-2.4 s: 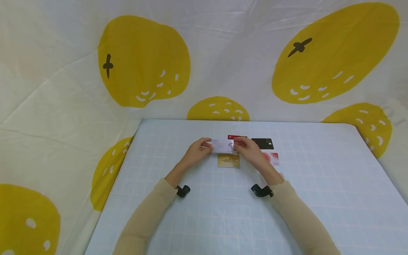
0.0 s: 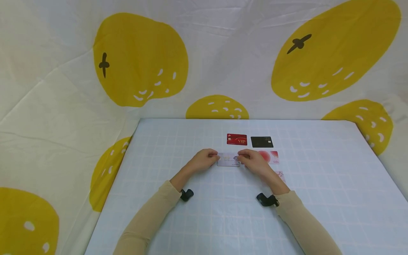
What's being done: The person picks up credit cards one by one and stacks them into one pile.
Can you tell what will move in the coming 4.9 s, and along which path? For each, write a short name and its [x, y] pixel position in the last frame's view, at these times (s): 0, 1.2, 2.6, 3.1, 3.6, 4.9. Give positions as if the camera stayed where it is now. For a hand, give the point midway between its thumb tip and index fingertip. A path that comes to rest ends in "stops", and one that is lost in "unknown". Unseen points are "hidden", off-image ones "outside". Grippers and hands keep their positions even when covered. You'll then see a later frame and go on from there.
left hand: [218, 156] [218, 156] [226, 136] stops
right hand: [237, 157] [238, 156] [248, 134] [246, 137] [246, 139] [246, 136]

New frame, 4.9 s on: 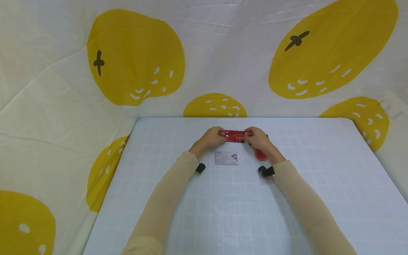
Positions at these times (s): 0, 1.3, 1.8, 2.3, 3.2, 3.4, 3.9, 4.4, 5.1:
red VIP card: [235, 137] [229, 143] [226, 151] [226, 155] stops
left hand: [225, 136] [219, 144] [217, 152] [216, 156] stops
right hand: [244, 134] [239, 141] [237, 149] [236, 153] stops

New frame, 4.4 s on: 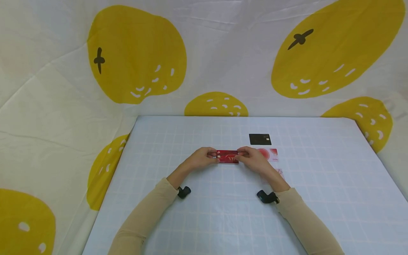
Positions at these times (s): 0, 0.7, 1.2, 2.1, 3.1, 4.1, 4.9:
left hand: [218, 157] [217, 156] [217, 156] [234, 138] [251, 139] stops
right hand: [236, 155] [237, 155] [237, 154] [254, 140] [270, 136] stops

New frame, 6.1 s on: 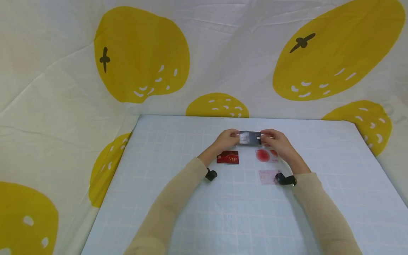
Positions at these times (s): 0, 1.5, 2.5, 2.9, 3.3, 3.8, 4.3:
black card: [250, 138] [228, 150] [227, 154] stops
left hand: [239, 136] [217, 148] [216, 153] stops
right hand: [263, 135] [242, 147] [239, 153] stops

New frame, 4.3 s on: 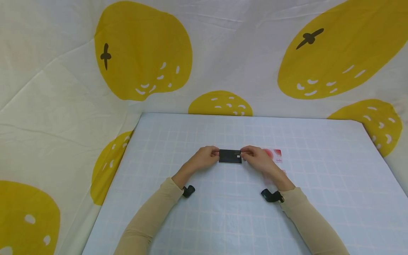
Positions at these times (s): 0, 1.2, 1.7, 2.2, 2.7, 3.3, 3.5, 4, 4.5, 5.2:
left hand: [219, 154] [227, 149] [247, 148] [262, 149] [262, 153] stops
right hand: [241, 154] [248, 150] [261, 147] [274, 146] [279, 151] [279, 156] [280, 155] [280, 155] [280, 155] [282, 152]

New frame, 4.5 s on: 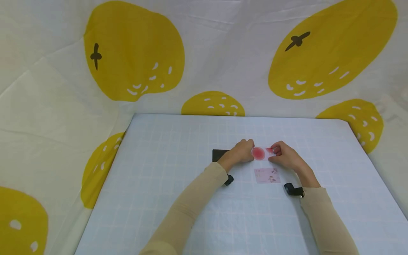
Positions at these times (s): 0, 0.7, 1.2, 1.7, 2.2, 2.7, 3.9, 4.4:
white card with red circle: [263, 154] [263, 154] [262, 153] [256, 150] [242, 151] [225, 152] [221, 155] [221, 155]
left hand: [253, 154] [253, 153] [253, 147] [245, 144] [231, 146] [216, 147] [212, 151] [213, 151]
right hand: [272, 153] [273, 151] [274, 148] [269, 145] [255, 146] [240, 147] [234, 151] [234, 152]

